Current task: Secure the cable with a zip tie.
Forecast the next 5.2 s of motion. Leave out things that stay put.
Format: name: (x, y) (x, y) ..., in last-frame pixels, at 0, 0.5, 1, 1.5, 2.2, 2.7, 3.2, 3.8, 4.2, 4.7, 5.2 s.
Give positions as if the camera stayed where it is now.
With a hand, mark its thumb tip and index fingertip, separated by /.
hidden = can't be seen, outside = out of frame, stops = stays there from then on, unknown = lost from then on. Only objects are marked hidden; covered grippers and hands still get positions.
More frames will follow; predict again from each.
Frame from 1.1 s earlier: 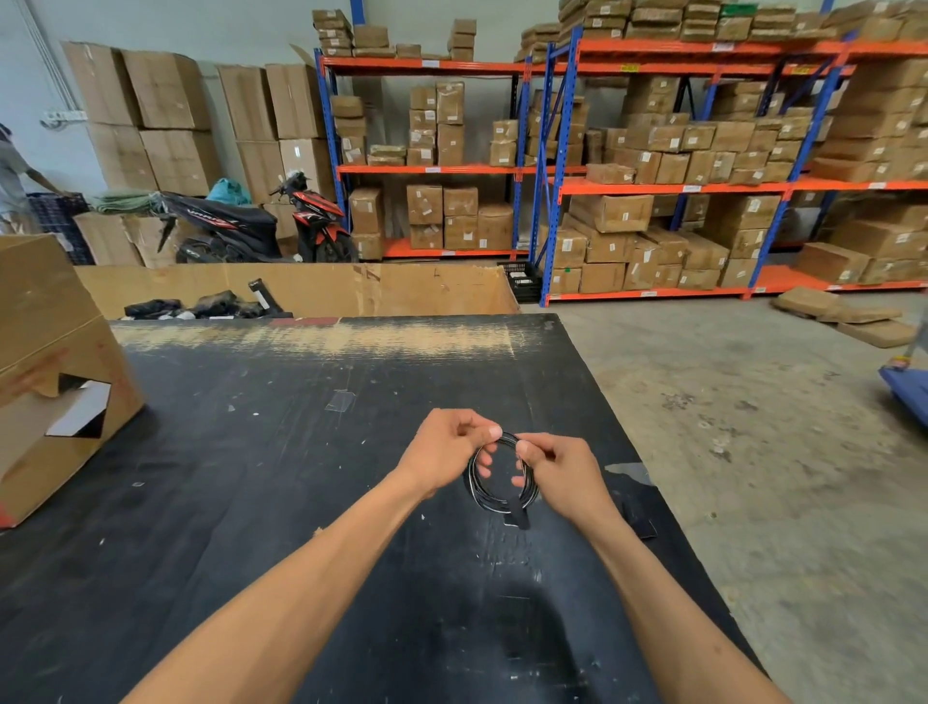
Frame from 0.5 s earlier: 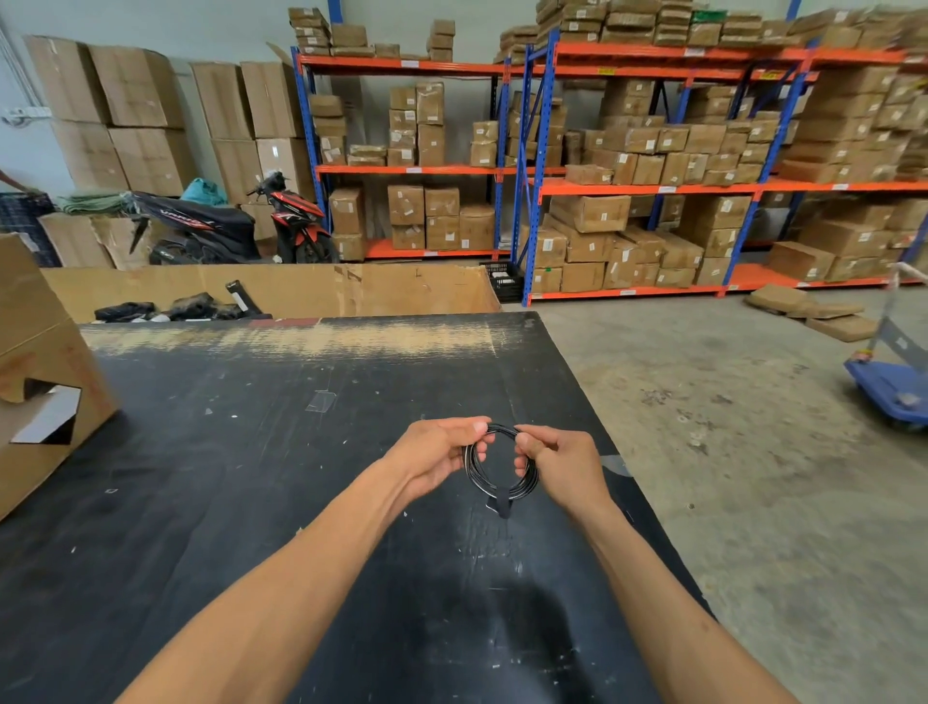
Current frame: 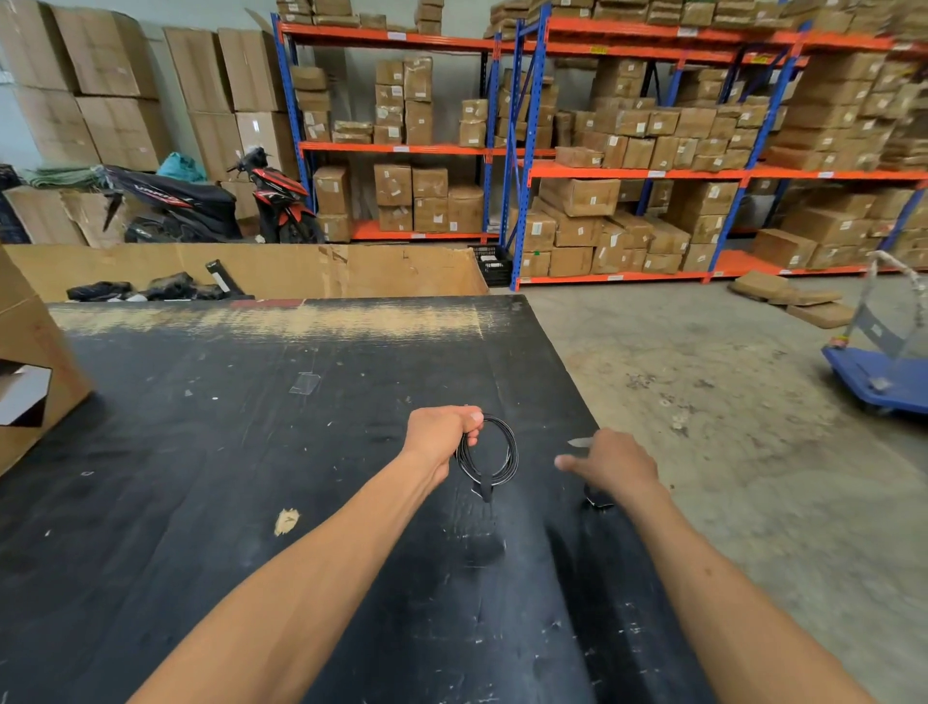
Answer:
coiled black cable: (487, 453) (466, 453) (476, 446) (490, 450) (479, 446) (484, 449) (474, 449) (482, 460) (491, 435) (527, 477) (537, 488)
black cable tie strap: (597, 499) (512, 426) (488, 428) (488, 417) (484, 420) (485, 404) (485, 405) (494, 420) (522, 418) (558, 476) (565, 483)
left hand: (477, 427)/(481, 420) (454, 430)/(457, 426) (466, 413)/(469, 410) (479, 416)/(485, 413) (474, 414)/(477, 409) (479, 414)/(481, 410) (477, 418)/(479, 414) (487, 427)/(484, 403) (475, 451)/(476, 429) (498, 473)/(491, 462) (510, 481)/(514, 473)
right hand: (560, 459)/(581, 453) (517, 432)/(517, 426) (495, 436)/(484, 426) (507, 434)/(499, 431) (496, 423)/(498, 418) (502, 432)/(506, 431) (496, 414)/(496, 416) (503, 417)/(492, 411) (530, 420)/(522, 414) (554, 485)/(559, 473) (564, 484)/(561, 482)

